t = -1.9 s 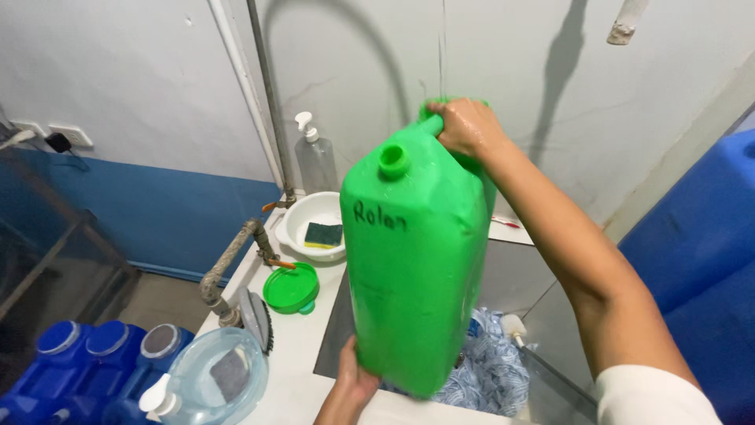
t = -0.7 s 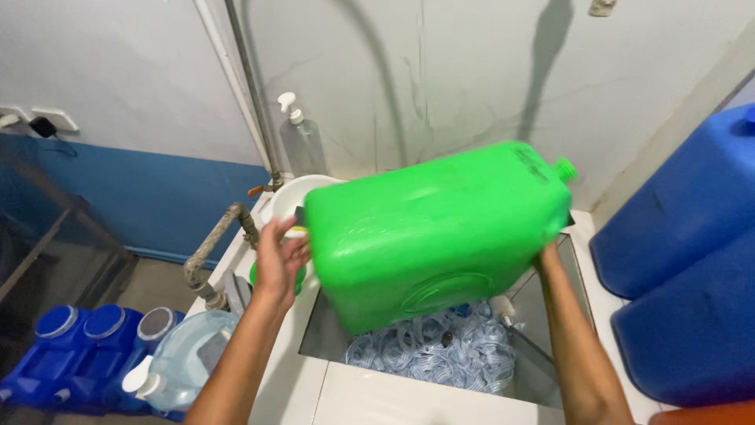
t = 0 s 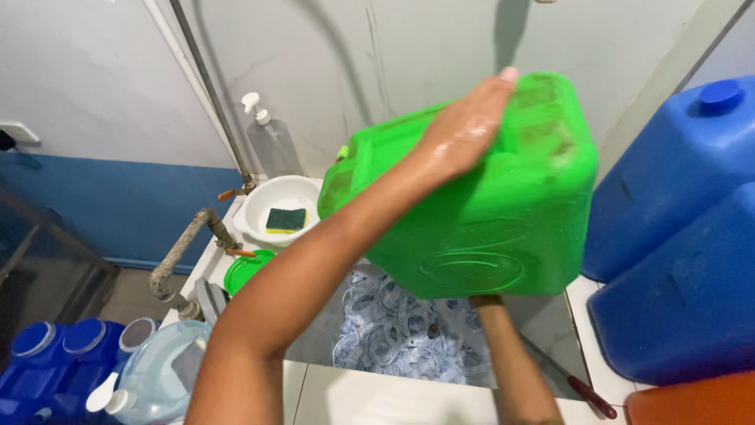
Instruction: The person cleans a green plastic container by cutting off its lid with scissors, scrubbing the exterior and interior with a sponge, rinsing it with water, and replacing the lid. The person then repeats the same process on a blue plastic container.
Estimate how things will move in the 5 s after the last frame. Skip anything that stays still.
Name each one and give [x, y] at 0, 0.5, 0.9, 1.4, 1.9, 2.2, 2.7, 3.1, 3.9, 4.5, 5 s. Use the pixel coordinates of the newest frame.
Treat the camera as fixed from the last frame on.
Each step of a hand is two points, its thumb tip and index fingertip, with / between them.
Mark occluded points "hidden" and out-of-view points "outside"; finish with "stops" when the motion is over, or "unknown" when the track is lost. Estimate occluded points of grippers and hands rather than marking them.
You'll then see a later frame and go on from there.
green plastic jerrycan: [472, 201] [399, 298] [394, 301] [400, 287] [415, 283] [393, 290] [383, 270] [359, 241] [444, 212] [500, 237] [506, 231]
left hand: [500, 87]/[501, 90] [391, 246]/[376, 239] [379, 276]/[367, 270] [380, 253]/[367, 242] [408, 249]/[398, 234] [379, 244]/[371, 255] [314, 297]/[326, 306] [287, 322]/[314, 317] [245, 190]/[260, 181] [214, 223]/[224, 230] [215, 228]/[219, 222]
right hand: [469, 284]/[467, 272] [416, 251]/[429, 236] [394, 214]/[389, 213] [387, 201]/[382, 207] [388, 194]/[385, 201] [386, 235]/[384, 225] [365, 226]/[366, 188] [356, 118]/[362, 105] [482, 213]/[475, 222] [434, 272]/[424, 280] [428, 277]/[420, 284]

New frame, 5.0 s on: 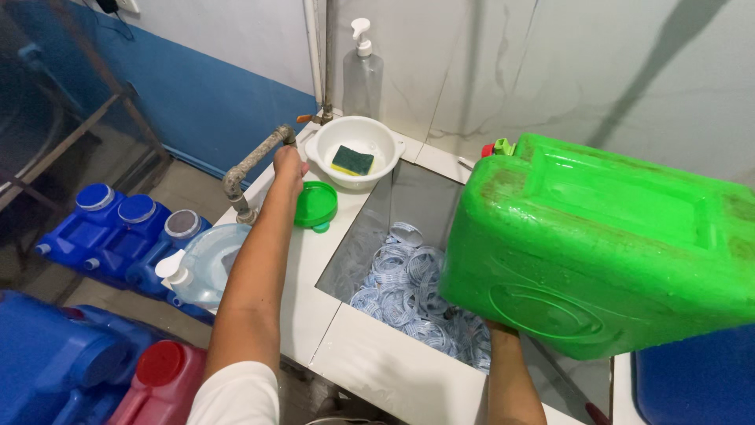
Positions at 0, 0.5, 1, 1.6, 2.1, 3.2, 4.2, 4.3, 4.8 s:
green plastic jerrycan: [596, 248] [592, 247] [606, 239] [609, 216] [495, 266] [516, 300] [506, 318] [521, 336] [517, 315]
small teal cap: [321, 227] [321, 227] [321, 227] [321, 227] hidden [456, 215] hidden hidden [466, 294]
red and white toothbrush: [543, 190] [543, 190] [543, 190] [543, 190] [543, 190] [543, 190] [543, 190] [543, 190] [515, 184]
left hand: [294, 151]/[299, 147] [303, 153]/[291, 147] [337, 157]/[326, 157] [423, 209]/[413, 194] [325, 229]/[331, 221] [463, 201]/[463, 206] [446, 282]/[465, 267] [450, 300]/[472, 291] [467, 303]/[448, 289]
right hand: [491, 266]/[478, 270] [491, 266]/[479, 268] [494, 262]/[483, 262] [502, 257]/[493, 255] [630, 263]/[636, 266] [541, 289]/[553, 268] [514, 309]/[526, 295] [522, 296]/[530, 287] [524, 195]/[526, 193]

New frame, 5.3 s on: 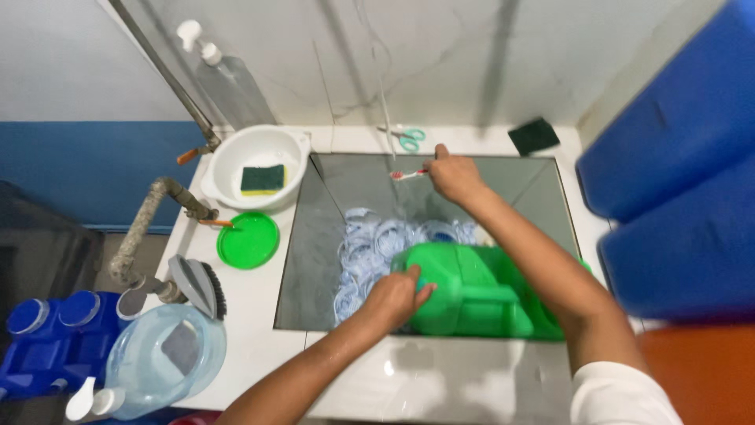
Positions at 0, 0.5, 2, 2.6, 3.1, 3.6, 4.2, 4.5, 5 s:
green plastic jerrycan: [478, 292] [496, 303] [495, 308] [485, 298] [485, 298] [485, 298] [485, 298] [496, 298] [440, 263]
large green screw lid: [248, 240] [248, 240] [248, 240] [248, 240] [372, 203] [400, 182] [391, 144] stops
small teal cap: [422, 284] hidden [430, 306] [429, 296] [429, 296] [429, 296] [429, 296] [431, 292] [353, 229]
red and white toothbrush: [413, 174] [459, 308] [449, 306] [393, 375] [412, 371] stops
left hand: [432, 283]/[411, 274] [433, 305]/[438, 287] [436, 285]/[423, 271] [356, 241]/[346, 234] [373, 208]/[372, 203] [379, 158]/[392, 158] [386, 193]/[388, 181] [492, 317]/[497, 292] [428, 230]/[429, 193]
right hand: [433, 169]/[426, 167] [482, 332]/[462, 305] [477, 337]/[462, 307] [416, 382]/[405, 361] [417, 157]/[409, 155] [390, 136]/[388, 145] [414, 176]/[396, 169] [405, 178]/[384, 173] [401, 170]/[390, 150]

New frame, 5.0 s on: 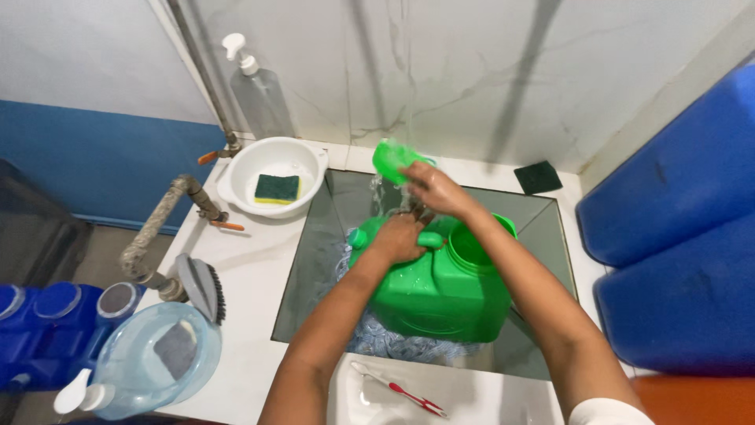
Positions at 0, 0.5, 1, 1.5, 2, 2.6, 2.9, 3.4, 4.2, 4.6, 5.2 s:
green plastic jerrycan: [434, 281] [449, 277] [452, 276] [413, 266] [396, 263] [417, 257] [417, 267] [355, 286] outside outside outside
large green screw lid: [399, 163] [504, 229] [520, 230] [434, 200] [373, 193] [447, 212] [457, 235] [247, 244] outside outside outside
small teal cap: [356, 238] [376, 240] [394, 255] hidden hidden [335, 258] [329, 281] outside outside outside outside
left hand: [426, 248]/[430, 212] [440, 246]/[437, 236] [457, 248]/[454, 245] [391, 244]/[386, 243] [365, 235]/[350, 229] [399, 242]/[396, 231] [403, 253]/[399, 247] [254, 289]/[257, 256] outside outside outside
right hand: [408, 188]/[399, 168] [520, 202]/[519, 203] [496, 222]/[535, 213] [450, 211]/[456, 193] [404, 163]/[399, 166] [415, 158]/[415, 166] [469, 199]/[463, 191] [541, 188]/[532, 182] [150, 384]/[140, 381] [177, 401]/[174, 400] [160, 328]/[172, 331]

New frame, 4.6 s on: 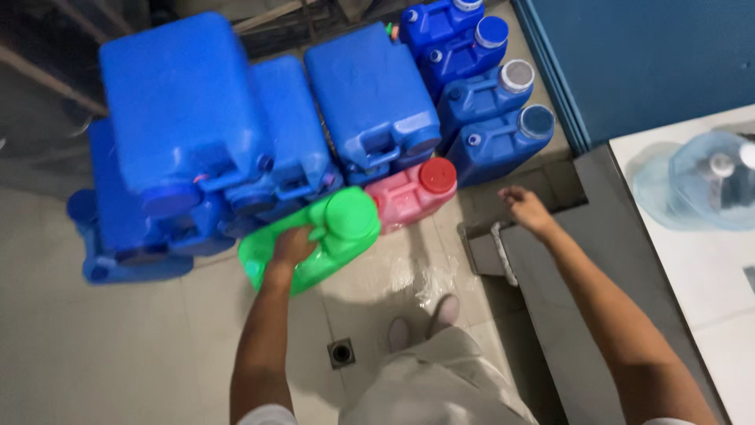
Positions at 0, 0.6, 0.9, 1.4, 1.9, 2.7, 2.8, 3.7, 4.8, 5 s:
green plastic jerrycan: [311, 240] [318, 262] [326, 258] [350, 264] [350, 264] hidden hidden hidden hidden hidden
large green screw lid: [350, 214] [341, 256] [336, 265] [358, 258] hidden hidden hidden hidden hidden hidden
small teal cap: [261, 264] [265, 287] hidden hidden hidden hidden hidden hidden hidden hidden
blue jerrycan with wide lid: [498, 144] [498, 144] [507, 144] [574, 90] outside outside outside outside outside outside
small blue cap: [474, 139] [474, 139] [481, 154] [539, 133] outside outside hidden hidden outside outside
left hand: [318, 241]/[313, 227] [306, 258]/[306, 250] [313, 250]/[308, 240] [370, 222]/[368, 210] outside outside outside outside outside outside
right hand: [506, 197]/[498, 193] [504, 134]/[501, 143] [503, 129]/[502, 142] [558, 83]/[560, 91] outside outside outside outside outside outside

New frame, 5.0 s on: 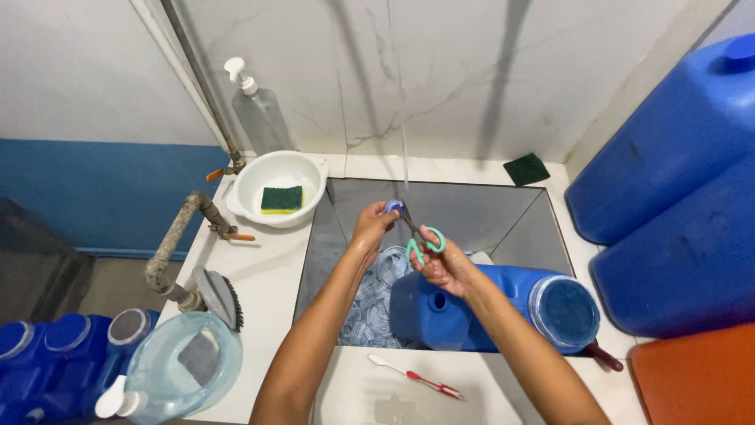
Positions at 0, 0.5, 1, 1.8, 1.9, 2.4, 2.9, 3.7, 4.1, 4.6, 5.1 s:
blue jerrycan with wide lid: [490, 309] [490, 309] [490, 309] [490, 309] [490, 309] [496, 301] [396, 304] stops
teal-handled scissors: [419, 237] [388, 222] [394, 215] [451, 186] [462, 181] [584, 264] [447, 278] [440, 295] [370, 229] [478, 284] [404, 219]
small blue cap: [394, 208] [370, 223] [373, 224] [404, 236] [381, 238] [333, 255] [285, 273] stops
left hand: [399, 212]/[399, 206] [381, 229]/[380, 219] [382, 232]/[380, 219] [405, 236]/[401, 229] [382, 235]/[378, 230] [282, 254]/[265, 258] [414, 271]/[419, 262] [425, 277]/[418, 259] [424, 329]/[389, 302] [413, 276]/[393, 285] [409, 286]/[389, 281]
right hand: [424, 225]/[416, 257] [389, 227]/[398, 208] [394, 220]/[404, 209] [439, 197]/[440, 197] [460, 190]/[466, 188] [571, 259]/[571, 264] [432, 274]/[438, 264] [436, 289]/[443, 269] [370, 222]/[363, 239] [461, 284]/[458, 263] [399, 216]/[390, 219]

